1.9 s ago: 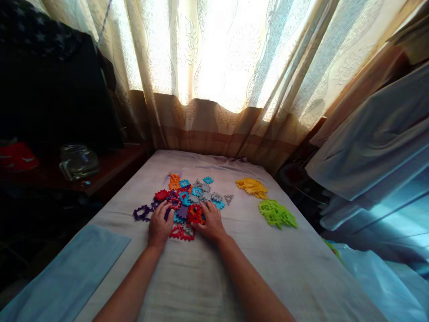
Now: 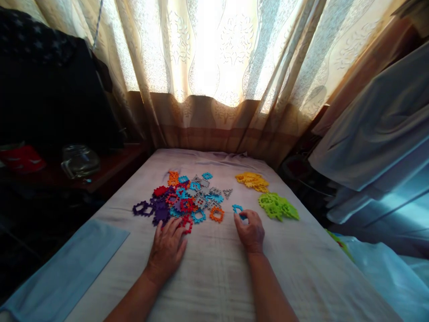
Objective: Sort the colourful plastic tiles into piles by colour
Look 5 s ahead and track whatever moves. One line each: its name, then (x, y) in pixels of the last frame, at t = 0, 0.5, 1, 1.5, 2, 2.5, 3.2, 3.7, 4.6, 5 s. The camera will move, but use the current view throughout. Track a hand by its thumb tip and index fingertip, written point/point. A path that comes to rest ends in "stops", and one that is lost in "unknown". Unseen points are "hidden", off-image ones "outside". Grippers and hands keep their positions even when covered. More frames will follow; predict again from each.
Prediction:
blue tile with round hole: (198, 216) (198, 216) (198, 219) (209, 214) (242, 216) (240, 212) (240, 212) hidden hidden hidden
blue plastic tile: hidden hidden hidden hidden hidden (216, 197) (208, 200) (217, 194) (239, 204) (239, 204)
left hand: (183, 239)/(186, 232) (182, 235)/(186, 221) (184, 229)/(187, 221) (185, 230)/(188, 216) (188, 222)/(187, 204) (188, 224)/(191, 216) (188, 222)/(187, 215) (186, 221)/(189, 219) (182, 215)/(187, 216) (181, 214)/(185, 212)
right hand: (237, 214)/(239, 217) (225, 218)/(223, 217) (194, 225)/(195, 220) (215, 210)/(211, 210) (249, 206)/(250, 204) (198, 211)/(198, 201) (205, 209)/(207, 204) (222, 198)/(222, 199) (217, 202)/(218, 199) (218, 203)/(221, 196)

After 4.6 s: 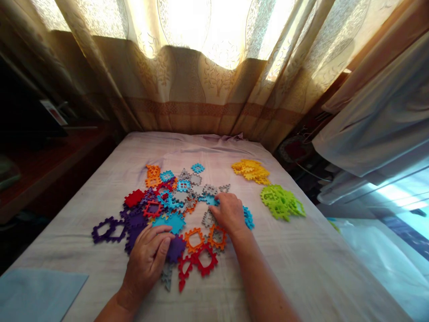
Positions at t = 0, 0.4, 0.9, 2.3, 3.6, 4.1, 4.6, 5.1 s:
solid blue square tile: (212, 201) (212, 199) (228, 204) (243, 218) hidden hidden hidden hidden
solid blue square tile: (176, 223) (176, 223) (176, 223) (227, 202) (237, 202) stops
solid blue square tile: (160, 223) (160, 223) (160, 223) (162, 225) (163, 231) (163, 231) (161, 230) (176, 219)
left hand: (167, 241)/(175, 237) (165, 237)/(172, 232) (167, 238)/(172, 232) (175, 245)/(180, 238) (165, 237)/(165, 224) (161, 236)/(163, 224) (166, 238)/(160, 224) (164, 240)/(162, 222)
right hand: (213, 205)/(214, 200) (214, 205)/(218, 196) (233, 200)/(230, 197) (232, 199)/(230, 201) (241, 222)/(236, 201) (218, 205)/(217, 197) (194, 222)/(187, 213) (185, 221)/(182, 218)

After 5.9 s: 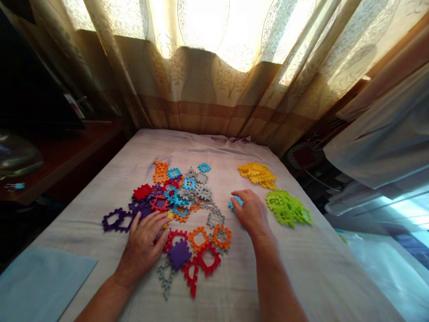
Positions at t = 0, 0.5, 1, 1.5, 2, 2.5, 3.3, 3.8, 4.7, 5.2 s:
blue open frame tile: (182, 211) (180, 214) (209, 207) (241, 215) (242, 216) (242, 216) hidden hidden hidden hidden
small blue cut-out tile: hidden hidden (182, 203) (182, 203) (182, 203) (176, 200) (238, 197) hidden hidden hidden
left hand: (166, 231)/(171, 220) (166, 231)/(171, 221) (165, 231)/(170, 222) (167, 231)/(171, 222) (166, 231)/(171, 223) (166, 230)/(172, 223) (166, 231)/(170, 224) (166, 230)/(171, 221) (181, 255)/(188, 229) (177, 244)/(185, 222)
right hand: (233, 199)/(229, 195) (184, 222)/(185, 220) (217, 206)/(215, 209) (248, 211)/(246, 213) (205, 207)/(202, 208) (178, 207)/(178, 210) (239, 193)/(237, 196) (194, 204)/(195, 196) (200, 197)/(201, 188) (211, 195)/(208, 190)

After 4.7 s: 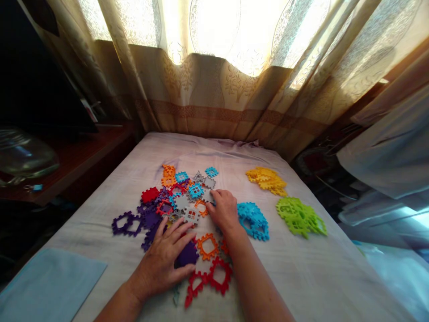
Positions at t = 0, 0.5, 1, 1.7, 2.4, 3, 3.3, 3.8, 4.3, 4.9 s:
blue lattice tile: (212, 199) (210, 200) (210, 196) (249, 203) (245, 203) hidden hidden hidden hidden hidden
blue window tile: (196, 191) (196, 191) (196, 191) (196, 191) (193, 190) (214, 186) (243, 201) hidden hidden hidden
left hand: (189, 262)/(197, 235) (186, 250)/(194, 228) (185, 249)/(193, 229) stops
right hand: (209, 202)/(209, 193) (220, 200)/(216, 195) (214, 198)/(216, 194) (258, 197)/(256, 199) (200, 193)/(202, 188) (219, 189)/(215, 185) (246, 197)/(236, 193) (229, 198)/(218, 194) (189, 205)/(182, 200) (174, 207)/(172, 203)

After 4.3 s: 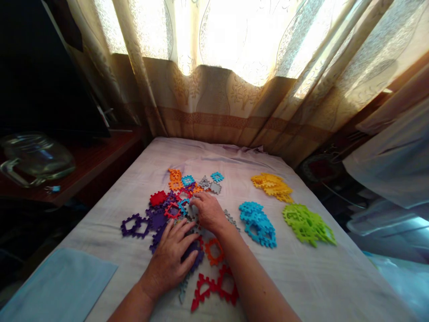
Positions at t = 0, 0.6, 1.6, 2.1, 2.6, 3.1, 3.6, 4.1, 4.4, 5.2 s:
blue frame tile: (184, 206) (183, 206) (250, 201) (252, 204) hidden hidden hidden hidden hidden hidden
blue patterned square tile: (217, 177) (217, 177) (217, 177) (217, 177) (217, 176) (234, 175) (261, 212) hidden hidden hidden
blue cut-out square tile: (188, 181) (188, 181) (188, 181) (188, 181) (188, 181) (188, 181) (188, 181) (188, 181) (188, 181) (194, 170)
right hand: (196, 209)/(189, 204) (181, 210)/(180, 206) (246, 198)/(248, 194) (255, 202)/(253, 196) (219, 179)/(216, 174) (233, 179)/(234, 176) (264, 208)/(263, 207) (253, 199)/(253, 195) (199, 183)/(198, 180) (198, 169)/(197, 168)

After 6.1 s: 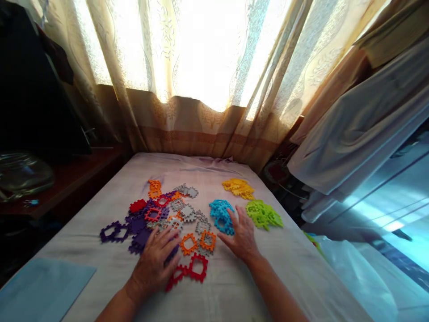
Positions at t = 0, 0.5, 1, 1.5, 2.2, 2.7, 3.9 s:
pile of blue tiles: (223, 216) (213, 199) (211, 179) (206, 179) (209, 182) stops
pile of mixed-colour tiles: (163, 227) (166, 223) (166, 224) (165, 222) (164, 224) (160, 218) (179, 221)
left hand: (176, 253)/(183, 240) (180, 261)/(189, 244) (182, 267)/(185, 251) (180, 261)/(185, 249) (182, 264)/(191, 248) (185, 245)/(187, 233) (158, 192)/(154, 185)
right hand: (221, 231)/(227, 210) (210, 208)/(214, 193) (205, 183)/(211, 174) (203, 184)/(208, 174) (213, 213)/(214, 206) (216, 231)/(215, 223) (174, 281)/(180, 237)

